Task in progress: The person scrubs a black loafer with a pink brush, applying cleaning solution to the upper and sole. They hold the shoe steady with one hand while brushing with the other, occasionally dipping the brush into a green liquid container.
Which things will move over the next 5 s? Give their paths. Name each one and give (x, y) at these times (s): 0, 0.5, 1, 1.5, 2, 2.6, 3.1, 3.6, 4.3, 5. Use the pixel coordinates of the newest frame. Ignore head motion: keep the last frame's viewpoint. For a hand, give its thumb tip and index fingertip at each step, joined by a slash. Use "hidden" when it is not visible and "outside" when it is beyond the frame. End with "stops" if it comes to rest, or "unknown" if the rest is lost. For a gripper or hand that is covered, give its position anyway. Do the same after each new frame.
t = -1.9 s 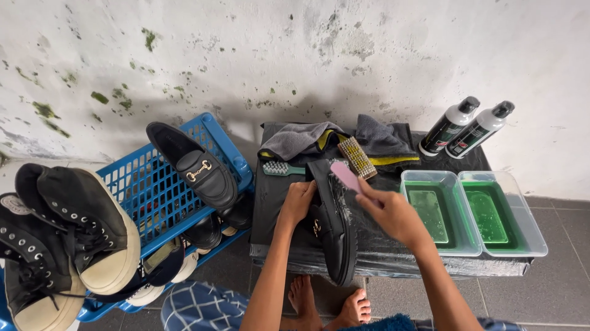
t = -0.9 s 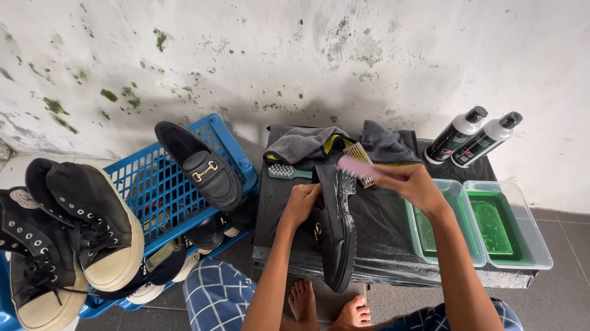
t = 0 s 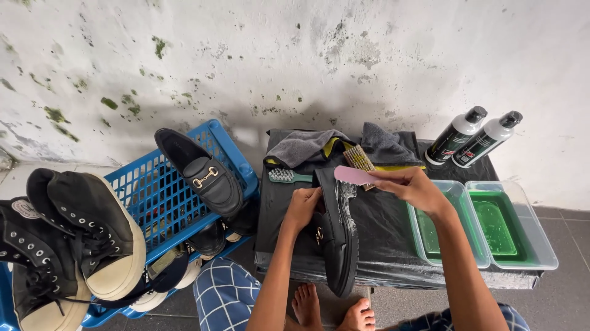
pink brush: (360, 177) (367, 171) (363, 187) (365, 170) (362, 174) (364, 196) (370, 176) (364, 197) (362, 194) (365, 189)
right hand: (378, 186)/(373, 172) (383, 183)/(378, 169) (382, 194)/(375, 183) (379, 182)/(375, 167) (379, 185)/(372, 169) (385, 202)/(374, 190) (388, 189)/(380, 175) (385, 205)/(376, 191) (384, 202)/(375, 187) (383, 198)/(375, 185)

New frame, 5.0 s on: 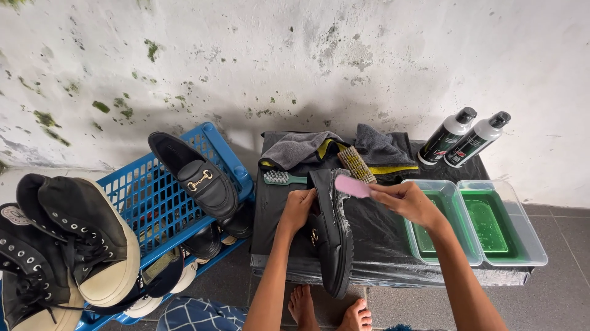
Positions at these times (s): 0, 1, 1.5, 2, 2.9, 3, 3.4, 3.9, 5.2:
pink brush: (359, 188) (357, 182) (352, 184) (356, 195) (355, 195) (357, 191) (355, 188) (360, 176) (353, 176)
left hand: (318, 187)/(313, 214) (317, 187)/(315, 213) (316, 187)/(313, 214) (318, 187)/(315, 214) (317, 187)/(317, 212) (318, 187)/(317, 212) (317, 188)/(317, 212) (317, 187)/(317, 213) (320, 194)/(320, 185)
right hand: (377, 196)/(368, 184) (373, 187)/(369, 179) (367, 186)/(361, 180) (371, 197)/(365, 190) (372, 201)/(366, 193) (376, 197)/(370, 188) (372, 192)/(366, 185) (375, 184)/(370, 173) (354, 178)/(372, 196)

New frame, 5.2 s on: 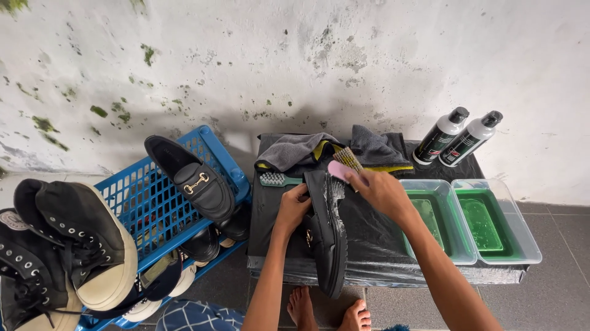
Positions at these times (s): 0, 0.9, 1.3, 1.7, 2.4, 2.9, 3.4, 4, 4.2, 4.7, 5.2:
pink brush: (348, 175) (352, 184) (351, 185) (352, 187) (349, 172) (349, 172) (348, 190) (349, 186) (347, 179) (351, 173) (354, 203)
right hand: (349, 177)/(367, 194) (353, 184)/(374, 201) (352, 184)/(373, 199) (352, 188)/(371, 203) (347, 174)/(366, 187) (349, 175)/(367, 188) (347, 193)/(368, 205) (349, 189)/(367, 197) (346, 185)/(363, 196) (348, 176)/(367, 188) (355, 204)/(375, 220)

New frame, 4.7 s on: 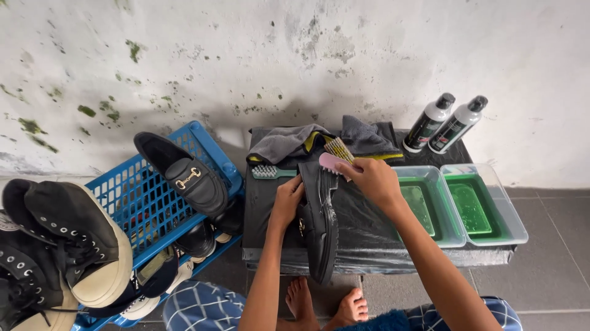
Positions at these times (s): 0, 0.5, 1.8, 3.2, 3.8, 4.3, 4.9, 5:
pink brush: (340, 165) (343, 195) (343, 179) (342, 182) (343, 187) (343, 210) (345, 211) (345, 200)
right hand: (337, 168)/(356, 180) (344, 196)/(364, 211) (342, 181)/(361, 189) (345, 185)/(357, 187) (345, 189)/(361, 196) (345, 211)/(361, 219) (349, 210)/(364, 222) (348, 204)/(362, 212)

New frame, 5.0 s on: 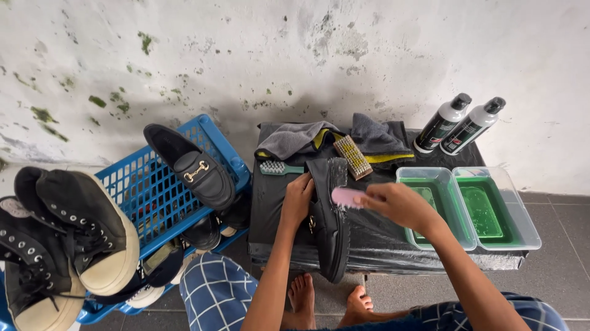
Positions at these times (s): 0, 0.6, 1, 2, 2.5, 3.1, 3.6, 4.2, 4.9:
pink brush: (354, 198) (351, 197) (355, 182) (357, 197) (360, 179) (362, 208) (355, 196) (357, 172) (354, 171)
left hand: (311, 176)/(318, 168) (311, 177)/(316, 172) (312, 180)/(316, 184) (315, 188)/(322, 183) (312, 198)/(320, 197) (310, 202)/(319, 194) stops
right hand: (357, 201)/(371, 210) (356, 194)/(362, 203) (374, 189)/(360, 177) (376, 206)/(366, 201) (374, 190)/(363, 179) (385, 210)/(370, 201) (375, 205)/(363, 201) (374, 185)/(366, 172) (371, 183)/(361, 173)

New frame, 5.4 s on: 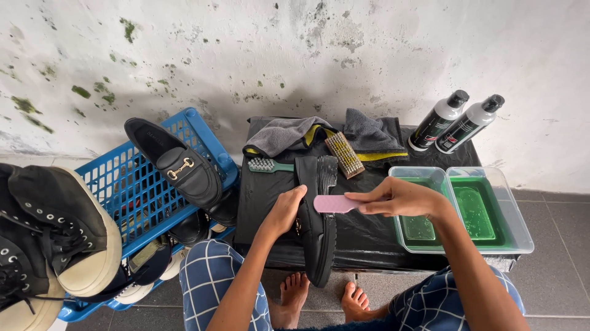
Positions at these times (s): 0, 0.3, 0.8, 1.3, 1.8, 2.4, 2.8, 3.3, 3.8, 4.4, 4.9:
pink brush: (341, 203) (337, 198) (344, 174) (342, 202) (346, 168) (350, 161) (341, 199) (333, 174) (352, 161) (334, 166) (340, 170)
left hand: (299, 202)/(307, 195) (298, 203)/(307, 192) (302, 184)/(291, 206) (303, 185)/(295, 208) (296, 205)/(307, 186) (296, 202)/(305, 184) (299, 203)/(309, 184) (303, 184)/(299, 208) stops
right hand: (364, 208)/(353, 204) (355, 203)/(347, 202) (361, 187)/(351, 179) (362, 210)/(350, 203) (361, 183)/(352, 173) (362, 178)/(357, 163) (362, 207)/(351, 195) (349, 190)/(338, 174) (362, 179)/(357, 166) (345, 181)/(346, 186) (355, 188)/(347, 171)

